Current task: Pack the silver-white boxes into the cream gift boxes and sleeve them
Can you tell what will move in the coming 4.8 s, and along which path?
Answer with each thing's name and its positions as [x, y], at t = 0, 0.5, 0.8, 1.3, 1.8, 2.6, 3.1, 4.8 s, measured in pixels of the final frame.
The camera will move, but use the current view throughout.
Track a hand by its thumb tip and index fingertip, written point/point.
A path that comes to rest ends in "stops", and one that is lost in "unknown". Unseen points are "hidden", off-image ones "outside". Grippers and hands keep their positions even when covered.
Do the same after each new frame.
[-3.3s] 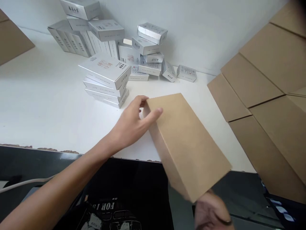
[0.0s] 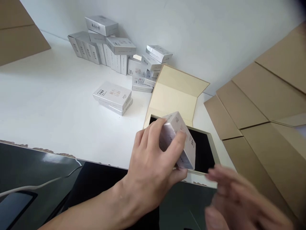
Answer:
tan and cream hinged gift box: [198, 147] [198, 147] [198, 147] [174, 146] [171, 146] [172, 146] [173, 144] [173, 148]
silver-white box: [183, 137] [188, 140] [187, 148] [175, 148] [177, 147] [161, 156] stops
silver-white box: [169, 139] [166, 138] [166, 143] [154, 143] [154, 143] hidden hidden hidden
silver-white box: [112, 95] [112, 95] [112, 95] [112, 95] [112, 95] [112, 95] [112, 95] [210, 161]
left hand: [175, 154]/[182, 132] [178, 159]/[183, 146] [178, 161]/[173, 170] [158, 187]/[148, 126] [153, 179]/[153, 127] [155, 179]/[153, 127] [154, 181]/[153, 127] [154, 177]/[150, 129]

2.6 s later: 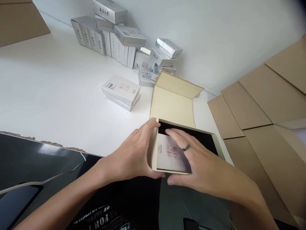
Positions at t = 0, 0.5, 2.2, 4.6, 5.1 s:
tan and cream hinged gift box: [184, 144] [184, 141] [183, 145] [190, 147] [179, 143]
silver-white box: [121, 89] [121, 89] [216, 159] [205, 163] [205, 163]
silver-white box: [122, 102] [122, 102] [122, 102] [122, 102] [163, 126]
right hand: [169, 178]/[167, 130] [195, 163]/[197, 129] [226, 133]/[230, 151] [109, 82]/[127, 82] unknown

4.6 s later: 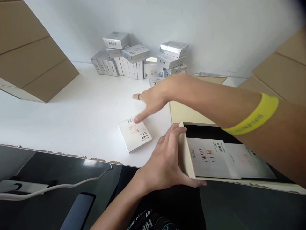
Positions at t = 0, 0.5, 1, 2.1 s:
tan and cream hinged gift box: [229, 150] [213, 146] [227, 152] hidden
silver-white box: [135, 133] [184, 141] [245, 150] [232, 164]
left hand: [209, 191]/[187, 128] [206, 190]/[186, 132] [199, 179]/[188, 130] unknown

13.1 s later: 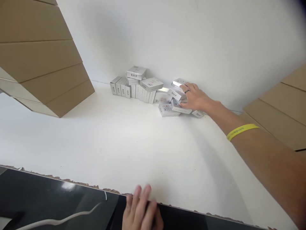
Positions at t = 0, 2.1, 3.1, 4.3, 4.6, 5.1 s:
silver-white box: [181, 85] [194, 71] [209, 143] [201, 132] [200, 121] [214, 132]
silver-white box: [177, 94] [185, 79] [205, 133] [236, 146] stops
right hand: [181, 104]/[180, 88] [191, 90]/[187, 73] [210, 146]/[201, 130] [196, 132]/[197, 124] [199, 113]/[196, 116] [214, 119]/[208, 126]

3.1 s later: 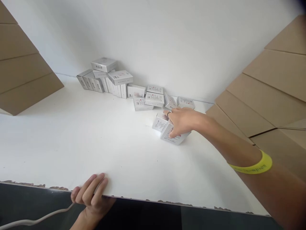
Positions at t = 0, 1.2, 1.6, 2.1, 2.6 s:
silver-white box: [174, 133] [167, 123] [168, 112] [179, 123] [182, 125]
silver-white box: [161, 123] [179, 132] stops
right hand: [173, 136]/[170, 121] [161, 123]/[165, 115] [167, 104]/[165, 107] [179, 109]/[176, 116] [191, 112]/[195, 118]

